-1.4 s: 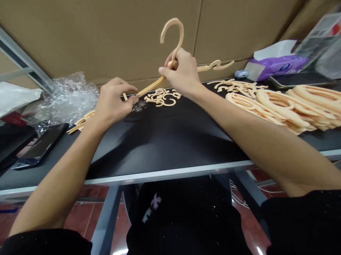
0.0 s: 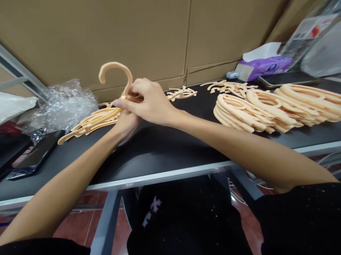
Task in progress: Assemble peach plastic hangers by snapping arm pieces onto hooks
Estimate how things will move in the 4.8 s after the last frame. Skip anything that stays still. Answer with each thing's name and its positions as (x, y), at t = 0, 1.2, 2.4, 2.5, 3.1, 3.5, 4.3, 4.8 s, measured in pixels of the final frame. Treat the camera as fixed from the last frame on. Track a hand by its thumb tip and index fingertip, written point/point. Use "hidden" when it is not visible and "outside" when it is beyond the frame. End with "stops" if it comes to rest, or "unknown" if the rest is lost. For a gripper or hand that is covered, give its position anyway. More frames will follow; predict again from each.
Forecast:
peach folding plastic hanger: (124, 99) (97, 110) (98, 111) (99, 114) (87, 100) (87, 101) (94, 101) (90, 100)
left hand: (153, 98)/(147, 99) (149, 104)/(144, 111) (148, 105)/(141, 114) (147, 108)/(138, 115) (141, 102)/(134, 115) (140, 102)/(135, 115) (147, 104)/(137, 119) (146, 104)/(139, 120)
right hand: (112, 98)/(126, 102) (154, 102)/(152, 105) (153, 105)/(153, 107) (153, 105)/(153, 107) (150, 97)/(153, 103) (148, 109)/(152, 107) (155, 109)/(160, 117) (158, 110)/(158, 113)

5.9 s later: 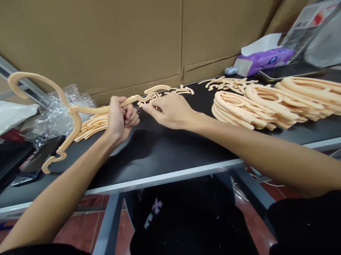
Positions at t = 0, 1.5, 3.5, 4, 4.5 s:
peach folding plastic hanger: (73, 110) (117, 99) (140, 90) (147, 119) (148, 131)
left hand: (126, 96)/(123, 115) (134, 105)/(129, 97) (124, 101)/(118, 98) (130, 104)/(120, 95) (151, 119)/(150, 112)
right hand: (141, 105)/(152, 114) (150, 103)/(155, 110) unknown

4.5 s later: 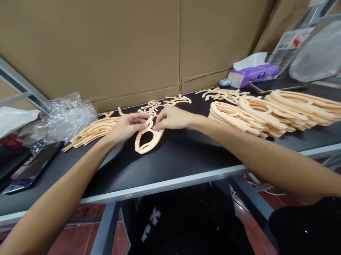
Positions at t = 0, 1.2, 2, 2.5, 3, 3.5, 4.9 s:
peach folding plastic hanger: (149, 138) (151, 136) (151, 136) (151, 137) (153, 137) (193, 138) (199, 139)
left hand: (151, 127)/(151, 120) (148, 148)/(151, 130) (147, 146)/(151, 139) (147, 146)/(151, 132) (148, 143)/(153, 132) (154, 134)/(153, 126) (124, 132)/(124, 134)
right hand: (155, 129)/(158, 131) (162, 129)/(157, 131) (160, 143)/(156, 131) (160, 144)/(156, 131) (160, 145)/(155, 131) (191, 147)/(199, 141) (170, 117)/(165, 119)

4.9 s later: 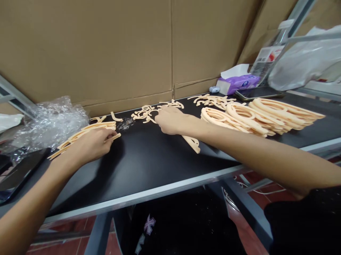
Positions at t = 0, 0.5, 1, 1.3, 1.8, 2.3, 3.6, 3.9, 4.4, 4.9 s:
peach hanger arm piece: (107, 140) (134, 141) (145, 139) (143, 138) (143, 138) (138, 139) (153, 124) (153, 123) (152, 123) (157, 122)
peach hanger hook: hidden hidden (148, 108) (139, 121) (138, 118) (127, 112) (133, 120) (133, 121) (138, 125) (128, 128)
left hand: (118, 138)/(117, 140) (139, 140)/(147, 141) (148, 138)/(151, 138) (138, 127)/(137, 124) (134, 125)/(134, 129) (135, 127)/(132, 128) (140, 133)/(135, 135) (140, 134)/(135, 135) stops
right hand: (164, 122)/(159, 124) (164, 129)/(156, 131) (158, 118)/(147, 118) (150, 126)/(137, 131) (151, 116)/(138, 117) (155, 135)/(157, 139) (154, 110)/(155, 118) (150, 110)/(153, 117) (148, 123)/(149, 125) (157, 125)/(152, 124)

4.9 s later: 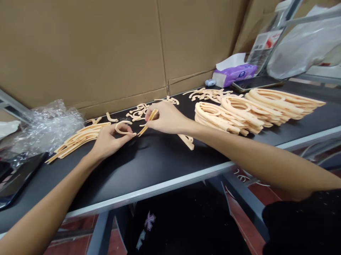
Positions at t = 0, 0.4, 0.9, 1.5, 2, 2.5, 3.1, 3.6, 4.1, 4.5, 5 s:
peach hanger arm piece: (149, 121) (152, 121) (149, 124) (146, 125) (147, 126) (148, 127) (149, 127) (150, 127) (148, 126) (147, 116) (131, 110)
peach hanger hook: (122, 128) (129, 132) (129, 139) (132, 141) (132, 138) (132, 138) (131, 136) (130, 134) (129, 132) (116, 125) (89, 115)
left hand: (136, 135)/(131, 136) (137, 137)/(135, 138) (135, 139)/(137, 140) (133, 140)/(135, 143) (135, 137)/(135, 141) (133, 137)/(137, 140) (134, 136)/(135, 138) (134, 135)/(133, 138) (134, 133)/(134, 136) (130, 126)/(129, 125) (115, 116)/(112, 119)
right hand: (150, 124)/(145, 123) (155, 125)/(148, 127) (153, 126)/(143, 128) (151, 126)/(141, 129) (151, 126)/(143, 130) (151, 126)/(145, 131) (150, 127)/(145, 131) (150, 128)/(146, 133) (148, 126)/(149, 133) (142, 113)/(144, 109) (153, 103)/(137, 77)

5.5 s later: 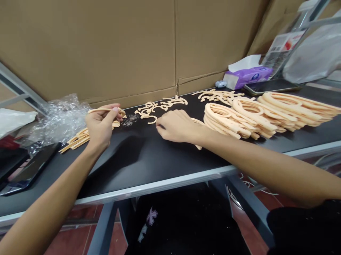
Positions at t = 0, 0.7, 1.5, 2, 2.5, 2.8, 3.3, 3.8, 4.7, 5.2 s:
peach hanger arm piece: (120, 113) (141, 120) (139, 116) (134, 121) hidden hidden hidden (120, 134) hidden hidden
peach hanger hook: (100, 110) (113, 114) (122, 121) (124, 124) (127, 122) (128, 121) (138, 123) (153, 121) (137, 122) (138, 126)
small peach hook piece: (153, 120) (154, 122) (152, 125) (152, 124) (152, 124) (151, 123) (159, 129) (159, 129) (158, 135) (156, 130)
left hand: (120, 108)/(119, 107) (133, 125)/(135, 124) (135, 128)/(140, 127) (136, 130)/(141, 128) (139, 128)/(143, 127) (138, 126)/(143, 124) (145, 130)/(148, 131) (147, 132)/(148, 132) (139, 125)/(141, 126) (142, 128)/(142, 129)
right hand: (160, 126)/(161, 130) (161, 126)/(157, 129) (162, 127)/(158, 131) (161, 127)/(157, 130) (160, 127)/(157, 130) (159, 121)/(155, 123) (157, 109)/(153, 111) (161, 118)/(155, 121) (155, 137)/(160, 135) (155, 137)/(158, 137)

